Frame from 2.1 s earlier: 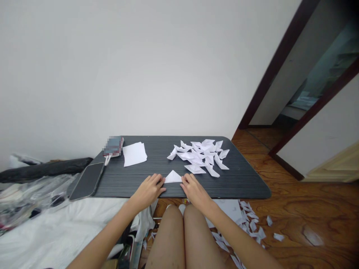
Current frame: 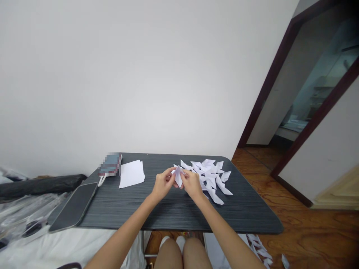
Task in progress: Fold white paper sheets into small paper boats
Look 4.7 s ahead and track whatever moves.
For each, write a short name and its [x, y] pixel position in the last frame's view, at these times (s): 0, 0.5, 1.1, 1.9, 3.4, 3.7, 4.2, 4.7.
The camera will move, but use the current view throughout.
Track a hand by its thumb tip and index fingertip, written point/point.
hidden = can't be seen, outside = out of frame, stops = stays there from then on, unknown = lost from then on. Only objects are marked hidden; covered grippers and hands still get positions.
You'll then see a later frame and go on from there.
folded white paper boat: [178, 177] [181, 167] [179, 172] [176, 190] [177, 203] stops
left hand: [176, 175]/[177, 169] [179, 165]/[178, 163] [179, 167]/[180, 168] [173, 194]/[177, 188] [170, 199]/[171, 203] [169, 198]/[168, 202] [168, 200]/[171, 196] [169, 203]/[171, 200]
right hand: [180, 173]/[176, 170] [185, 169]/[178, 163] [183, 171]/[180, 171] [181, 187]/[182, 187] [182, 198]/[181, 202] [181, 198]/[183, 202] [187, 202]/[183, 199] [177, 203]/[178, 199]

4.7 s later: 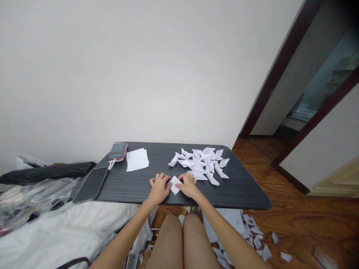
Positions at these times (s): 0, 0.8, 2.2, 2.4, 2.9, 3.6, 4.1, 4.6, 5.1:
folded white paper boat: [175, 185] [178, 185] [178, 185] [177, 184] [179, 182] [174, 177] stops
left hand: [170, 183]/[172, 181] [173, 188]/[173, 192] [173, 186]/[174, 184] [170, 186]/[175, 181] [178, 184]/[179, 183] [176, 177]/[176, 175] [174, 178]/[176, 174] [172, 179]/[175, 175] [174, 175]/[174, 175]
right hand: [177, 184]/[178, 181] [183, 188]/[181, 192] [184, 184]/[182, 181] [188, 183]/[184, 184] [182, 183]/[181, 182] [177, 177]/[173, 175] [176, 176]/[174, 180] [180, 176]/[175, 172] [179, 177]/[174, 175]

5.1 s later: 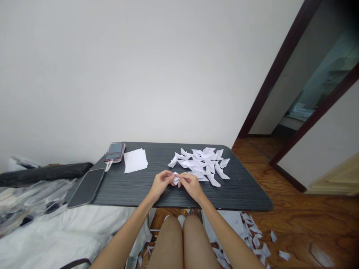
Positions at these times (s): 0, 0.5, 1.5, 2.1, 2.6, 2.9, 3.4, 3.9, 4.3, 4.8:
folded white paper boat: [176, 179] [176, 179] [178, 183] [182, 175] [180, 183] [179, 172] [180, 175] [181, 178] [179, 181] [178, 181]
left hand: [175, 177]/[174, 177] [178, 179]/[178, 178] [181, 176]/[179, 180] [183, 174]/[182, 184] [182, 178]/[177, 191] [180, 174]/[182, 175] [180, 178]/[182, 174] [178, 176]/[182, 173] [176, 178]/[180, 180] [177, 184]/[180, 182]
right hand: [179, 179]/[174, 177] [178, 179]/[176, 181] [179, 180]/[182, 190] [183, 174]/[187, 183] [181, 181]/[181, 184] [182, 172]/[179, 171] [181, 174]/[178, 175] [184, 174]/[181, 176] [184, 184]/[180, 183] [183, 183]/[181, 183]

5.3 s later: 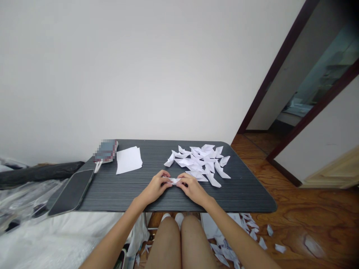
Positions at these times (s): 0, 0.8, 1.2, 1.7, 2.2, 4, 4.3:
folded white paper boat: [174, 182] [176, 180] [175, 182] [175, 185] [169, 186] [178, 171] [178, 171]
white paper sheet: [128, 160] [128, 160] [128, 160] [128, 160] [128, 160] [168, 147] [179, 150]
left hand: [172, 184]/[174, 184] [174, 182]/[173, 172] [175, 183]/[174, 182] [177, 185]/[178, 186] [157, 177]/[161, 167] [156, 142]/[156, 144] [165, 141]/[165, 142]
right hand: [178, 184]/[176, 187] [179, 181]/[186, 181] [178, 182]/[178, 178] [178, 185]/[179, 192] [177, 180]/[178, 194] unknown

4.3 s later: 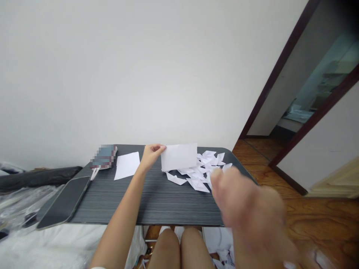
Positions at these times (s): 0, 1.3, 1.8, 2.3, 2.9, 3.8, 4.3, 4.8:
white paper sheet: [179, 157] [179, 163] [179, 164] [179, 165] [182, 164] [167, 154] [177, 162] [171, 162]
left hand: [165, 147]/[165, 148] [178, 153]/[176, 146] [178, 152]/[176, 151] [177, 152]/[175, 151] [176, 152]/[175, 152] [158, 144]/[157, 146] [173, 154]/[179, 149] [160, 149]/[163, 151]
right hand: [212, 173]/[206, 178] [184, 155]/[183, 156] [185, 154]/[185, 156] [185, 155]/[185, 152] [188, 151]/[187, 159] [176, 162]/[176, 167] [183, 159]/[179, 162] [184, 159]/[181, 164]

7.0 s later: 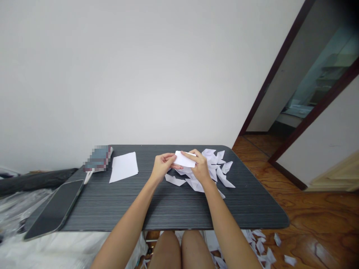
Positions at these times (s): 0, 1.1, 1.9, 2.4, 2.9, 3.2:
white paper sheet: [185, 159] [190, 171] [184, 160] [186, 163] [185, 168] [187, 170]
left hand: [178, 156]/[179, 155] [185, 166]/[187, 164] [177, 157]/[178, 154] [181, 161]/[182, 159] [181, 160]/[184, 161] [181, 162]/[185, 163]
right hand: [188, 159]/[181, 151] [186, 159]/[183, 161] [192, 155]/[188, 149] [188, 156]/[186, 153] [185, 161]/[183, 160] [185, 163]/[183, 164]

